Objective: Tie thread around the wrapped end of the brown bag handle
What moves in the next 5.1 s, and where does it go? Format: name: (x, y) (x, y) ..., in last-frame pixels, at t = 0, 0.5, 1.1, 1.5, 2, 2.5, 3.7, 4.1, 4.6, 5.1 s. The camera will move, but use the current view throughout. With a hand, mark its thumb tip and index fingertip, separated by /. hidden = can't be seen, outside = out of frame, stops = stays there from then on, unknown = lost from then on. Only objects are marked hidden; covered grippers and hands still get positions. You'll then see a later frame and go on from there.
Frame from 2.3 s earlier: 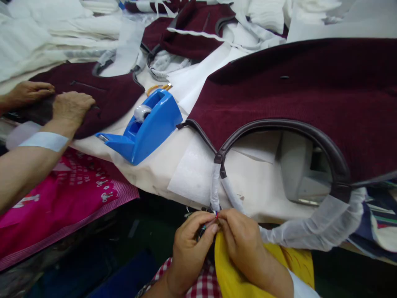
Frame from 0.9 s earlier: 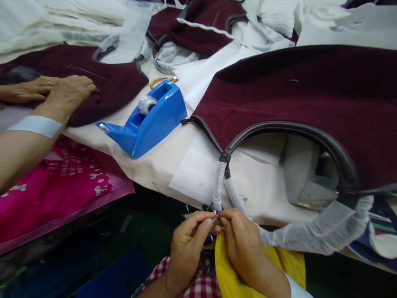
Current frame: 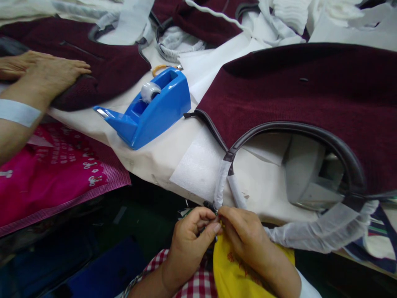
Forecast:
multicolored patterned ribbon: (215, 218) (209, 235) (210, 233) (219, 220) (216, 221) (217, 219) (217, 215) (218, 215) (219, 213) (212, 228)
left hand: (219, 226)/(216, 221) (217, 208)/(216, 215) (219, 211)/(216, 214) (221, 217)/(219, 223) (220, 220)/(222, 222) (220, 223)/(223, 224) (216, 215)/(218, 214) (212, 216)/(219, 214) (214, 212)/(218, 214) (217, 207)/(216, 214)
right hand: (226, 221)/(218, 217) (226, 218)/(219, 216) (225, 219)/(216, 215) (226, 219)/(223, 219) (222, 213)/(223, 216) (223, 218)/(224, 217) (224, 214)/(222, 213) stops

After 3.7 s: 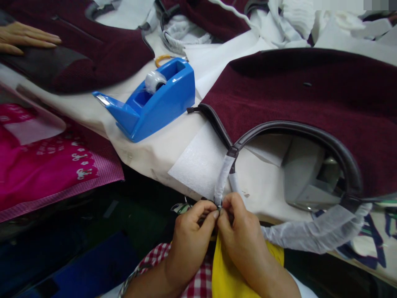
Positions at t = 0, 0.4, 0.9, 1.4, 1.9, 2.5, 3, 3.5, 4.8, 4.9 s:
multicolored patterned ribbon: (218, 213) (219, 212) (220, 210) (213, 225) (213, 231) (215, 234) (216, 234) (218, 232) (226, 212) (226, 212)
left hand: (217, 212)/(219, 212) (214, 214)/(220, 212) (215, 209)/(219, 212) (218, 204)/(217, 211) (218, 208)/(217, 214) (222, 208)/(220, 213) (225, 215)/(222, 212) (227, 214)/(224, 213) stops
right hand: (225, 212)/(223, 211) (226, 212)/(223, 212) (225, 211)/(223, 212) (226, 210)/(224, 211) (227, 216)/(224, 215) (231, 217)/(226, 218) (234, 217)/(230, 217) (234, 218)/(228, 217) (233, 212)/(229, 216) (232, 211)/(230, 215)

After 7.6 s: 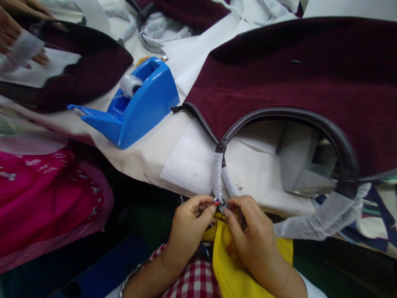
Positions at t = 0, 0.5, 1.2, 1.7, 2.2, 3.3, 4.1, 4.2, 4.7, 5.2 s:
multicolored patterned ribbon: (217, 205) (219, 213) (225, 214) (231, 214) (225, 212) (226, 216) (230, 216) (232, 218) (232, 218) (229, 221)
left hand: (216, 206)/(216, 204) (222, 218)/(220, 210) (226, 213)/(226, 213) (228, 216)/(230, 217) (225, 213)/(224, 216) (226, 217)/(227, 217) (230, 216)/(227, 215) (230, 218)/(228, 215) (232, 221)/(229, 217) (230, 227)/(228, 220)
right hand: (230, 212)/(227, 206) (230, 217)/(223, 213) (238, 221)/(232, 222) (246, 219)/(239, 224) (237, 209)/(235, 214) (242, 227)/(235, 227) (243, 230)/(239, 236) (245, 231)/(241, 237) (244, 228)/(238, 234) (243, 230)/(236, 234)

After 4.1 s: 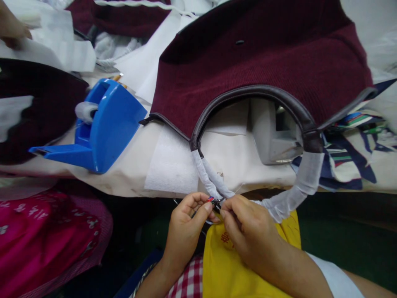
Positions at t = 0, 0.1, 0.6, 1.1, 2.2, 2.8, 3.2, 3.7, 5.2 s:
multicolored patterned ribbon: (214, 203) (215, 204) (216, 204) (215, 208) (210, 206) (208, 206) (206, 203) (207, 205) (205, 215)
left hand: (213, 203)/(211, 202) (213, 204)/(212, 202) (215, 207)/(213, 204) (216, 212)/(214, 207) (211, 212)/(209, 205) (211, 211)/(209, 205) (207, 208)/(205, 202) (207, 211)/(207, 204) (205, 200)/(206, 198)
right hand: (227, 211)/(225, 218) (228, 212)/(226, 218) (227, 209)/(224, 216) (227, 211)/(223, 217) (221, 205)/(216, 209) (218, 205)/(213, 209) (217, 202)/(213, 207) stops

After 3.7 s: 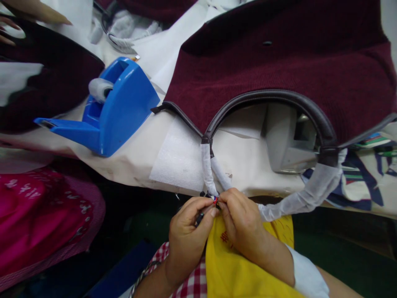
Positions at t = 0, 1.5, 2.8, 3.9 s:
multicolored patterned ribbon: (214, 205) (211, 215) (213, 213) (216, 211)
left hand: (213, 211)/(214, 203) (213, 200)/(213, 198) (219, 204)/(215, 202) (219, 203)/(216, 200)

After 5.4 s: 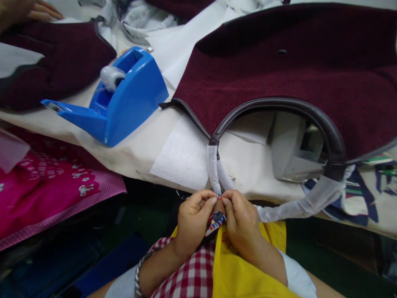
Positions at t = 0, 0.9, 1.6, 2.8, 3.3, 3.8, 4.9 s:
multicolored patterned ribbon: (217, 217) (219, 220) (219, 213) (216, 228) (217, 228) (224, 220) (227, 223)
left hand: (216, 199)/(217, 199) (223, 216)/(219, 199) (220, 219)/(223, 203) (215, 218)/(221, 211) (221, 212)/(220, 209) (223, 205)/(224, 206) (228, 203)/(231, 208)
right hand: (227, 200)/(222, 202) (228, 209)/(224, 211) (228, 210)/(224, 205) (227, 210)/(226, 210) (229, 206)/(229, 206) (233, 207)/(233, 205) (238, 206)/(233, 203)

